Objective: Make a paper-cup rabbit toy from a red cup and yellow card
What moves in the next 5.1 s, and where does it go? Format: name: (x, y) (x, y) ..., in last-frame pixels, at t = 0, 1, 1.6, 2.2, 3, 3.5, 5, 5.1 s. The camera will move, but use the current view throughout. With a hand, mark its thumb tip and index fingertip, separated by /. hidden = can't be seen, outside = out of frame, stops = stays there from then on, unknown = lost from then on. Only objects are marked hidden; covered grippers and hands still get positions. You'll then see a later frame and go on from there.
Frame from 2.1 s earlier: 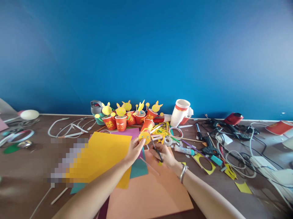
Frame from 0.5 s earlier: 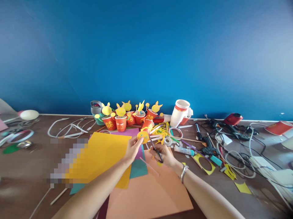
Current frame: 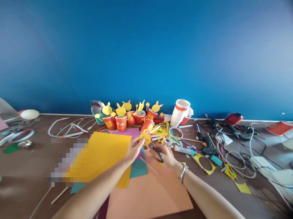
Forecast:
black-handled scissors: (156, 150) (156, 150) (155, 150) (156, 152) (164, 146) (166, 144) (164, 151) (165, 152)
yellow card circle: (145, 138) (144, 138) (143, 138) (142, 137) (151, 144) (153, 146) (152, 157) (152, 153)
left hand: (146, 138)/(147, 141) (145, 137)/(146, 138) (144, 136)/(144, 141) (143, 136)/(143, 139) (150, 144)/(148, 139) (150, 144)/(149, 139) (151, 150)/(154, 146) (151, 149)/(153, 144)
right hand: (149, 153)/(152, 153) (149, 153)/(154, 155) (149, 153)/(152, 155) (149, 154)/(154, 156) (155, 146)/(157, 141) (158, 143)/(160, 138) (165, 155)/(164, 153) (165, 154)/(165, 150)

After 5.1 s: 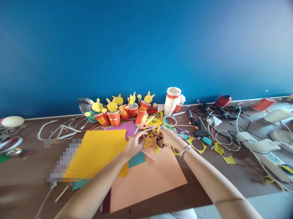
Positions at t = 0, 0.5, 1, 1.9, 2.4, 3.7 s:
yellow card circle: (147, 143) (148, 140) (148, 139) (144, 136) stops
left hand: (146, 139)/(148, 134) (146, 136)/(145, 131) (152, 145)/(150, 132) (143, 137)/(145, 127) (147, 137)/(146, 128) (145, 135)/(146, 131)
right hand: (160, 142)/(160, 139) (151, 135)/(151, 137) (152, 139)/(151, 138) (167, 129)/(164, 131) (175, 124)/(172, 125) (168, 118)/(171, 123)

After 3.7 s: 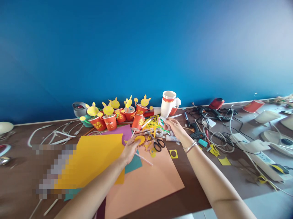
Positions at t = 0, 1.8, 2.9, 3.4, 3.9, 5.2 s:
yellow card circle: (140, 140) (147, 149) stops
red paper cup with straw: (138, 122) (138, 122) (138, 122) (138, 122) (138, 121) (149, 132)
white tape roll: (164, 123) (147, 131) (159, 121) (172, 127) (172, 127) hidden
left hand: (142, 139)/(143, 135) (142, 141)/(144, 139) (132, 129)/(132, 130) (148, 130)/(148, 133) (146, 126)/(148, 127) (151, 137)/(140, 119)
right hand: (165, 121)/(167, 126) (146, 140)/(145, 142) (160, 125)/(156, 127) (151, 129)/(151, 131) (153, 128)/(153, 131) (159, 121)/(160, 124)

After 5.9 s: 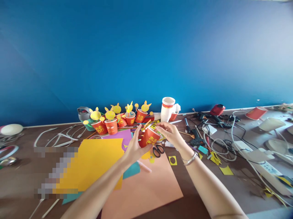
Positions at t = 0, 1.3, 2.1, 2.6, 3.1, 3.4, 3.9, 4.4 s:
red paper cup with straw: (150, 137) (151, 143) (148, 138) (146, 135) stops
left hand: (151, 144)/(141, 125) (150, 149)/(149, 129) (151, 144)/(142, 125) (147, 139)/(139, 126) (145, 142)/(145, 131) stops
right hand: (156, 127)/(156, 128) (159, 137)/(155, 131) (158, 130)/(155, 132) (156, 129)/(156, 132) (156, 130)/(155, 132) stops

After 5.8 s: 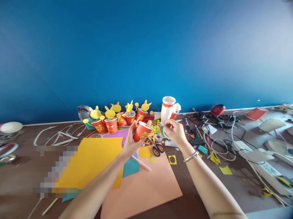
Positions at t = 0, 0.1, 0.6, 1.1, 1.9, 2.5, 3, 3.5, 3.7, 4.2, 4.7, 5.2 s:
yellow card circle: (144, 152) (144, 152) (142, 152) (143, 142) (159, 123) (157, 126) stops
red paper cup with straw: (142, 131) (138, 129) (134, 129) (136, 130) (146, 139) (148, 141) stops
left hand: (146, 136)/(136, 121) (142, 133)/(134, 120) (138, 130)/(133, 122) (139, 132)/(134, 122) (149, 143)/(144, 125) (152, 145)/(146, 127) (152, 146)/(147, 127) (152, 146)/(148, 128) (153, 147)/(148, 127) stops
right hand: (165, 126)/(164, 128) (166, 125)/(167, 130) (147, 157)/(146, 156) (149, 141)/(147, 144) (160, 127)/(162, 122) (157, 129)/(157, 127) (155, 131)/(155, 128) (155, 130)/(155, 128) (153, 131)/(152, 130) stops

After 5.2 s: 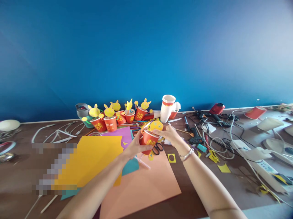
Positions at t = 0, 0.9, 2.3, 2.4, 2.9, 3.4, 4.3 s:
yellow card circle: (156, 127) (144, 131) (137, 135) (139, 137) (138, 136) (138, 136) hidden
red paper cup with straw: (149, 141) (136, 148) (133, 153) (133, 156) (135, 155) (134, 155) (133, 159)
glue bottle: hidden (175, 143) (175, 143) (175, 143) (170, 141) (166, 139) (153, 139)
left hand: (153, 147)/(148, 126) (142, 132)/(139, 133) (138, 133)/(140, 131) (143, 137)/(145, 136) (143, 137)/(145, 138) (142, 135)/(142, 135) (145, 138)/(149, 137)
right hand: (152, 131)/(151, 130) (149, 130)/(145, 131) (149, 145)/(147, 146) (149, 139)/(147, 140) (165, 139)/(162, 138) (170, 143)/(166, 139) (154, 142)/(152, 142)

